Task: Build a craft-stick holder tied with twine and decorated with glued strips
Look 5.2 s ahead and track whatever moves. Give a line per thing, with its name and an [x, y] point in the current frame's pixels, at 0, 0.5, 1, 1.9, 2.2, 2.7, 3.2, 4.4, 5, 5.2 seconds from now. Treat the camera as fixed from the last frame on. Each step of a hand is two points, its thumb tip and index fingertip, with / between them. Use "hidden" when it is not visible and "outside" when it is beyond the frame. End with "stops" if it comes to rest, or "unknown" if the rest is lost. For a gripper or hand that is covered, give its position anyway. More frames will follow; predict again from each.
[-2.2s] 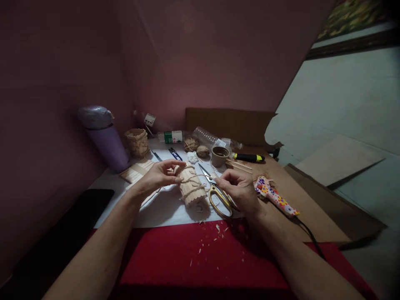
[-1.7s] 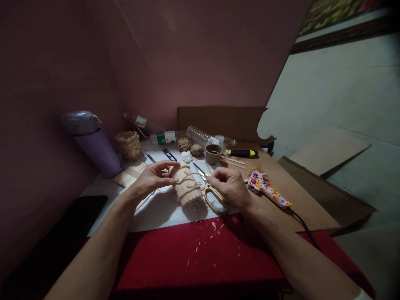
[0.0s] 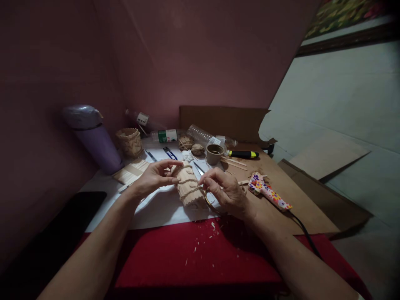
piece of tan twine: [193, 182] [192, 183] [192, 183] [195, 190] [195, 190] [196, 189] stops
right hand: [206, 180]/[201, 185] [207, 176]/[202, 184] [207, 174]/[203, 182] [198, 174]/[202, 183] [199, 172]/[203, 183] [202, 168]/[206, 179] [209, 168]/[212, 176] [207, 174]/[202, 175] stops

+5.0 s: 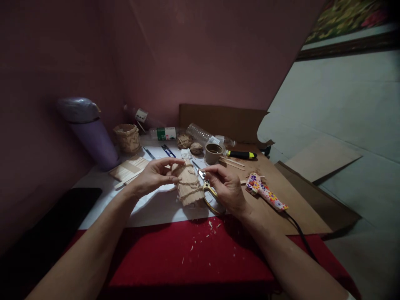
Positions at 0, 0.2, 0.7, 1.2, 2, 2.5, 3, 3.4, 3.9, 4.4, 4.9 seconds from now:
piece of tan twine: [195, 185] [195, 185] [195, 185] [198, 183] [197, 181] [194, 175] [193, 175] [193, 175] [192, 175] [189, 172] [190, 176]
left hand: [181, 181]/[184, 164] [181, 181]/[184, 164] [180, 180]/[181, 155] [181, 179]/[181, 162] [179, 176]/[182, 163] [177, 168]/[176, 161] [183, 174]/[183, 175] [182, 174]/[181, 177] [178, 173]/[179, 176] [175, 170]/[173, 165] [172, 170]/[171, 164]
right hand: [206, 174]/[202, 173] [206, 174]/[202, 173] [205, 176]/[201, 175] [206, 174]/[203, 174] [206, 174]/[203, 177] [206, 174]/[203, 176] [205, 174]/[202, 176] [205, 175]/[201, 176] [205, 175]/[201, 177] [205, 191]/[207, 195] [210, 184]/[215, 189]

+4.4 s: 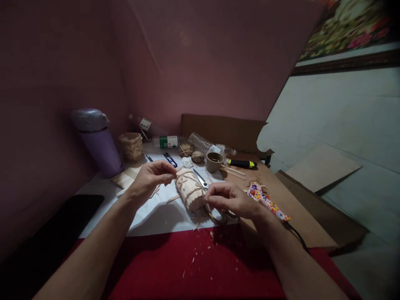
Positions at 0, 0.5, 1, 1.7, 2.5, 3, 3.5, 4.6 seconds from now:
piece of tan twine: [191, 181] [192, 184] [191, 176] [197, 174] [185, 173] [189, 176] [191, 175] [186, 172]
left hand: [177, 178]/[176, 173] [175, 178]/[174, 172] [173, 169]/[175, 166] [178, 174]/[182, 176] [181, 173]/[181, 180] [175, 173]/[176, 178] [171, 172]/[173, 175] [169, 163]/[169, 175]
right hand: [207, 199]/[209, 203] [212, 192]/[217, 198] [211, 184]/[212, 189] [217, 176]/[216, 182] [188, 177]/[185, 181] [203, 181]/[200, 186] [211, 180]/[208, 184] [207, 180]/[205, 186]

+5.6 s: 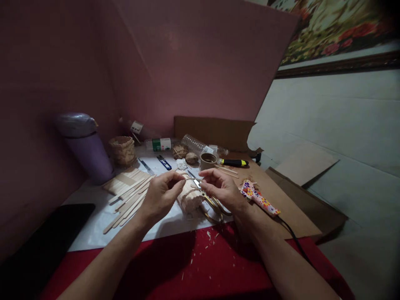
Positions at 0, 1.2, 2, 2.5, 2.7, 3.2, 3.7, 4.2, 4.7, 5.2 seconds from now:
piece of tan twine: [193, 178] [194, 187] [190, 189] [189, 190] [189, 190] [191, 187] [197, 192] [199, 190] [197, 189] [195, 190]
left hand: [186, 182]/[186, 185] [192, 190]/[192, 190] [188, 181]/[185, 185] [187, 177]/[181, 182] [187, 177]/[183, 182] [193, 180]/[193, 184] [197, 191]/[196, 199] [195, 191]/[200, 192] [194, 189]/[197, 184] [195, 186]/[193, 187]
right hand: [200, 184]/[199, 176] [197, 186]/[196, 188] [193, 192]/[194, 195] [193, 195]/[195, 202] [194, 191]/[196, 198] [193, 191]/[195, 190] [198, 184]/[199, 185] [199, 183]/[203, 195] [197, 194]/[201, 195] [199, 191]/[197, 192]

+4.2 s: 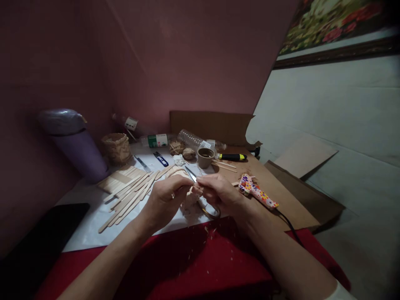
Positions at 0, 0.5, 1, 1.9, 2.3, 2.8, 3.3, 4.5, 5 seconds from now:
piece of tan twine: [195, 186] [193, 186] [191, 186] [195, 187] [192, 190] [192, 187] [195, 190] [189, 219] [195, 189]
left hand: [190, 187]/[196, 188] [189, 185]/[192, 180] [190, 183]/[188, 184] [190, 188]/[192, 190] [189, 189]/[193, 192] [191, 187]/[191, 187] [193, 188]/[190, 192] [196, 188]/[190, 197] [193, 191]/[196, 192]
right hand: [195, 179]/[199, 191] [193, 191]/[197, 192] [195, 187]/[194, 188] [199, 178]/[193, 179] [193, 190]/[197, 196] [198, 190]/[196, 190] [200, 192]/[192, 177] [196, 193]/[191, 189] [195, 180]/[200, 192]

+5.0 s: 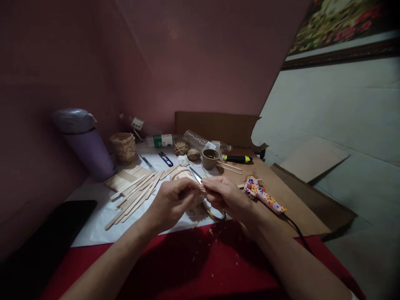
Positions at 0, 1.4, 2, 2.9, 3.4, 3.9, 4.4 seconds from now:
piece of tan twine: [201, 190] [200, 195] [203, 193] [203, 195] [202, 196] [198, 218] [196, 219]
left hand: [199, 192]/[202, 193] [199, 191]/[198, 194] [198, 195]/[208, 192] [199, 196]/[206, 196] [199, 195]/[204, 194] [203, 189]/[194, 202] [203, 195]/[194, 203]
right hand: [201, 180]/[206, 193] [205, 184]/[200, 190] [205, 190]/[216, 193] [205, 195]/[208, 196] [203, 197]/[207, 196] [206, 193]/[206, 196] [204, 196]/[202, 196]

